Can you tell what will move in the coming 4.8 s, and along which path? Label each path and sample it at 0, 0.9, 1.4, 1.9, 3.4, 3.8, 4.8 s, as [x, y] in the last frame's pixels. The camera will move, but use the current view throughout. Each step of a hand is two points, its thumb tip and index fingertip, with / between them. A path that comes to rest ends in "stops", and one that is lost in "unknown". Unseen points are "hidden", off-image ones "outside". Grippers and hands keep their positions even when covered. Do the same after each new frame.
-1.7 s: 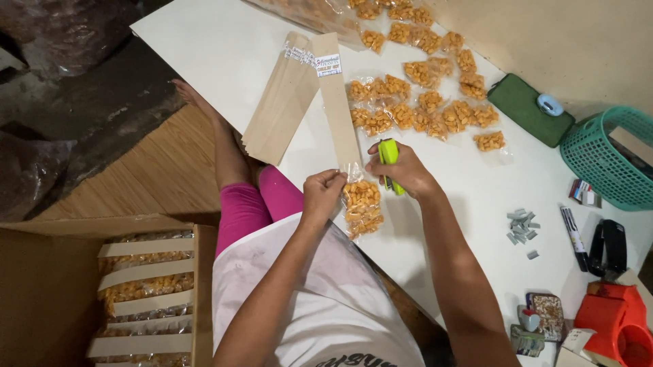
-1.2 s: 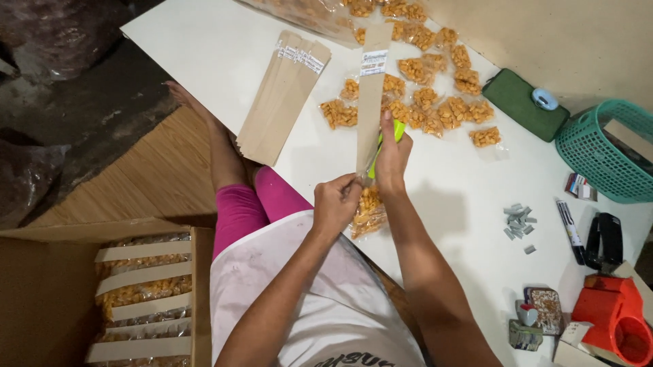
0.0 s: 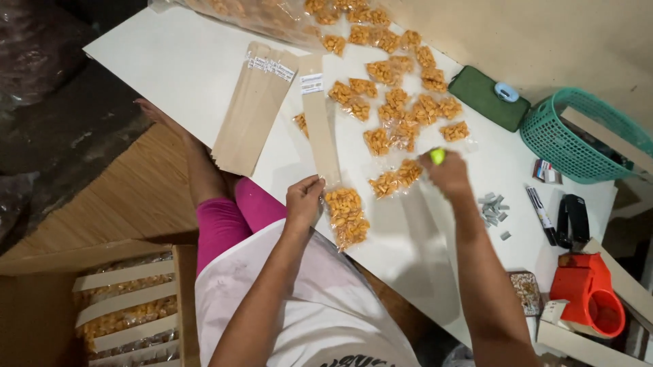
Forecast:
lime green stapler: [437, 158] [369, 186] [391, 152] [369, 153] [368, 143] [367, 140] [367, 160]
labeled cardboard strip: [325, 153] [326, 152] [341, 147] [357, 149] [353, 158] [338, 162] [334, 167]
small orange snack packet: [385, 185] [340, 195] [350, 193] [354, 198] hidden hidden hidden
small orange snack packet: [409, 171] [404, 174] [404, 174] [404, 174] [357, 189] [349, 187] hidden
left hand: [320, 180]/[321, 176] [325, 178]/[328, 174] [335, 176]/[338, 174] [347, 182]/[350, 181] [346, 174]/[349, 171] [334, 172]/[338, 173] [327, 164]/[329, 163]
right hand: [416, 160]/[425, 164] [340, 190]/[349, 183] [391, 119]/[381, 132] [371, 109]/[359, 130] [375, 97]/[365, 113] [361, 114]/[361, 131] [340, 158]/[345, 153]

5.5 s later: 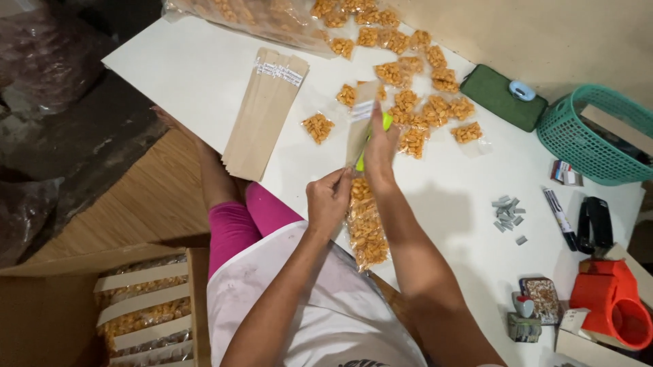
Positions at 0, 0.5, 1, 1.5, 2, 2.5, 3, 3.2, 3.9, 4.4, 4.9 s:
lime green stapler: [371, 143] [418, 136] [380, 168] [374, 142] [367, 141] [447, 128] [381, 159] [386, 155] [373, 141] [437, 136] [378, 152]
labeled cardboard strip: [357, 175] [345, 189] [348, 185] [361, 188] [356, 194] [353, 203] [357, 200] [360, 200] [365, 205] [359, 218] [361, 213]
small orange snack packet: [411, 142] [411, 156] [349, 182] [362, 186] [358, 187] [350, 192] hidden hidden hidden hidden hidden
small orange snack packet: hidden hidden hidden hidden hidden hidden [423, 128] [423, 128] [423, 128] [420, 132] [351, 178]
left hand: [351, 174]/[357, 172] [333, 178]/[336, 179] [330, 173]/[334, 168] [349, 172]/[353, 172] [341, 174]/[345, 173] [330, 174]/[330, 173] [340, 167]/[343, 166] [340, 167]/[346, 172] [348, 169]/[353, 169] [332, 174]/[332, 173] [331, 173]/[337, 165]
right hand: [372, 100]/[367, 125] [407, 149]/[419, 133] [356, 173]/[362, 172] [379, 100]/[382, 118] [363, 105]/[362, 126] [431, 130]/[440, 122] [359, 161]/[361, 159] [364, 152]/[368, 151] [369, 103]/[366, 124] [426, 141]/[436, 133] [355, 157]/[359, 139]

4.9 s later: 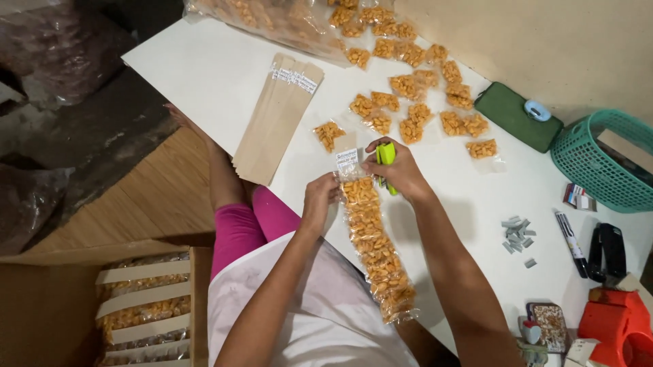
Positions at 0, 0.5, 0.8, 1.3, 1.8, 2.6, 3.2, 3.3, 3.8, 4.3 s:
lime green stapler: [387, 165] [400, 147] [385, 152] [452, 201] [434, 222] [464, 125] [406, 144] [411, 140] [356, 195] [362, 182]
labeled cardboard strip: [365, 224] [370, 224] [375, 225] [302, 219] [137, 277] [135, 283] stops
labeled cardboard strip: hidden hidden hidden hidden hidden hidden [277, 127] [276, 126] [250, 135] [312, 101]
small orange snack packet: [358, 190] [366, 194] [371, 198] hidden hidden hidden hidden hidden hidden hidden
small orange snack packet: hidden hidden hidden hidden hidden [341, 167] [341, 167] [341, 167] [341, 173] [331, 216]
small orange snack packet: [482, 149] [482, 149] [482, 149] [482, 149] [482, 149] [442, 165] [404, 180] stops
left hand: [338, 183]/[344, 175] [355, 177]/[358, 177] [364, 182]/[369, 182] [222, 248]/[231, 239] [164, 286]/[143, 263] [275, 159]/[261, 147] [260, 153]/[259, 151] [256, 150]/[254, 149] [261, 189]/[257, 174] [320, 181]/[319, 176]
right hand: [363, 169]/[368, 151] [413, 111]/[390, 132] [391, 110]/[380, 137] [463, 169]/[452, 167] [435, 189]/[428, 206] [452, 128]/[464, 108] [403, 159]/[394, 128] [404, 158]/[396, 131] [363, 194]/[354, 184] [338, 201]/[343, 188]

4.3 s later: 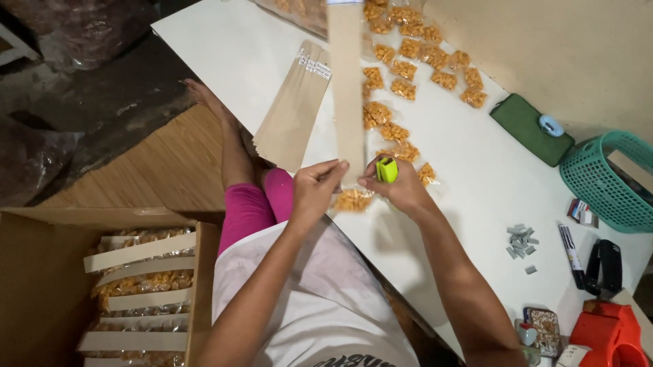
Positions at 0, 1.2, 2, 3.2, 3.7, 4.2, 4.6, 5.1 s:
lime green stapler: [387, 170] [387, 154] [434, 188] [413, 167] [392, 159] [430, 173] [395, 191] [415, 157]
labeled cardboard strip: [348, 87] [386, 99] [326, 131] [432, 107] [381, 100] [334, 123] [337, 121] [372, 111]
small orange snack packet: [352, 201] [368, 195] [351, 205] hidden hidden hidden hidden hidden
small orange snack packet: [425, 174] [425, 174] [404, 183] [385, 202] [376, 205] [357, 205] hidden hidden
small orange snack packet: hidden hidden hidden hidden hidden [400, 172] [361, 192] [375, 197]
left hand: [345, 165]/[344, 161] [362, 183]/[367, 182] [333, 182]/[335, 177] [380, 183]/[384, 184] [366, 180]/[368, 183] [339, 178]/[338, 175] [340, 182]/[347, 175] [364, 183]/[368, 180]
right hand: [361, 186]/[367, 174] [391, 113]/[382, 135] [415, 198]/[418, 189] [431, 126]/[410, 141] [395, 122]/[389, 144] [408, 178]/[413, 170] [372, 196]/[376, 180] [433, 126]/[410, 142]

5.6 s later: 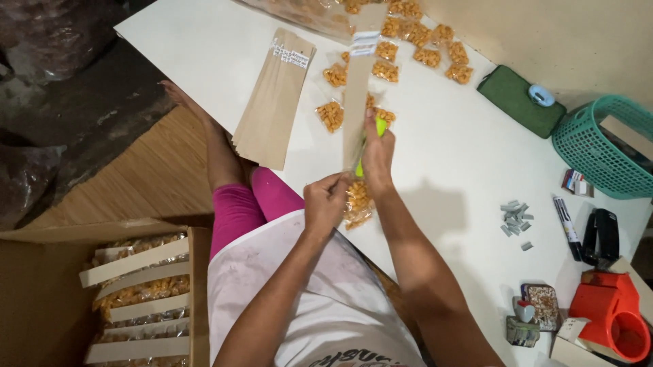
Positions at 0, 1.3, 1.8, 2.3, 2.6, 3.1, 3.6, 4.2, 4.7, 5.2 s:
lime green stapler: [369, 147] [416, 173] [370, 162] [375, 147] [367, 144] [393, 136] [368, 155] [363, 139] [388, 114] [366, 143]
labeled cardboard strip: [356, 107] [314, 133] [323, 123] [361, 120] [351, 119] [319, 138] [324, 135] [347, 132] [320, 155] [321, 148]
small orange snack packet: [357, 195] [341, 192] hidden hidden hidden hidden hidden hidden hidden hidden
small orange snack packet: hidden [382, 174] [345, 187] [360, 193] [354, 194] [342, 189] hidden hidden hidden hidden
small orange snack packet: [378, 119] [378, 119] [378, 119] [378, 121] [378, 122] [377, 123] [342, 183] [355, 187] [340, 188] hidden
small orange snack packet: hidden [358, 100] [358, 100] [358, 100] [358, 100] [358, 100] [358, 100] [358, 100] [358, 100] [337, 169]
left hand: [347, 179]/[352, 179] [318, 176]/[320, 168] [331, 170]/[336, 173] [349, 176]/[353, 175] [344, 176]/[348, 175] [320, 168]/[322, 167] [327, 167]/[331, 166] [342, 170]/[348, 171] [320, 169]/[327, 170] [319, 164]/[324, 155]
right hand: [370, 112]/[363, 131] [391, 179]/[398, 172] [349, 165]/[351, 158] [381, 104]/[370, 116] [362, 108]/[354, 129] [388, 138]/[391, 128] [344, 162]/[349, 150] [364, 99]/[360, 109] [376, 94]/[392, 102] [345, 148]/[345, 142]

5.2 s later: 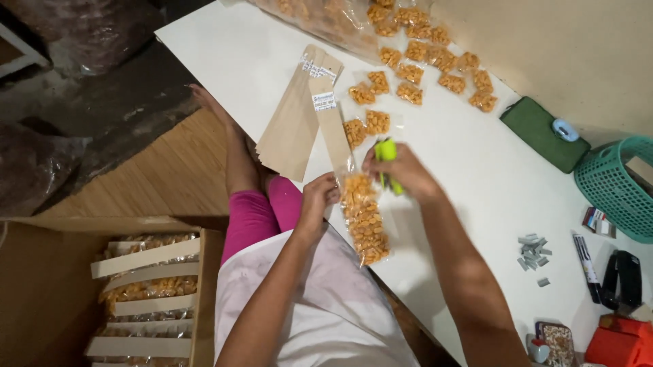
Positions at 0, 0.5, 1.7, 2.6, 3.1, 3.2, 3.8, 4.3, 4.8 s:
lime green stapler: [388, 164] [390, 170] [402, 128] [388, 160] [409, 144] [391, 146] [381, 132] [369, 130] [400, 158]
labeled cardboard strip: [342, 165] [349, 165] [341, 179] [353, 175] [360, 173] [364, 176] [342, 183] [339, 185] [344, 183]
small orange snack packet: [377, 122] [377, 122] [377, 122] [361, 193] [368, 193] [372, 194] [350, 196] hidden hidden
small orange snack packet: [354, 133] [354, 133] [354, 133] [354, 133] [354, 133] [354, 133] [354, 133] [354, 133] [374, 190]
left hand: [338, 181]/[344, 172] [346, 174]/[350, 177] [338, 182]/[343, 186] [342, 181]/[350, 172] [352, 173]/[356, 172] [357, 177]/[360, 177] [332, 182]/[337, 184] [328, 177]/[331, 176] [332, 178]/[333, 171]
right hand: [366, 168]/[367, 161] [365, 170]/[370, 165] [395, 137]/[401, 137] [367, 170]/[368, 157] [422, 112]/[401, 128] [400, 110]/[384, 130] [362, 122]/[368, 125] [371, 139]/[377, 130] [373, 166]/[374, 145]

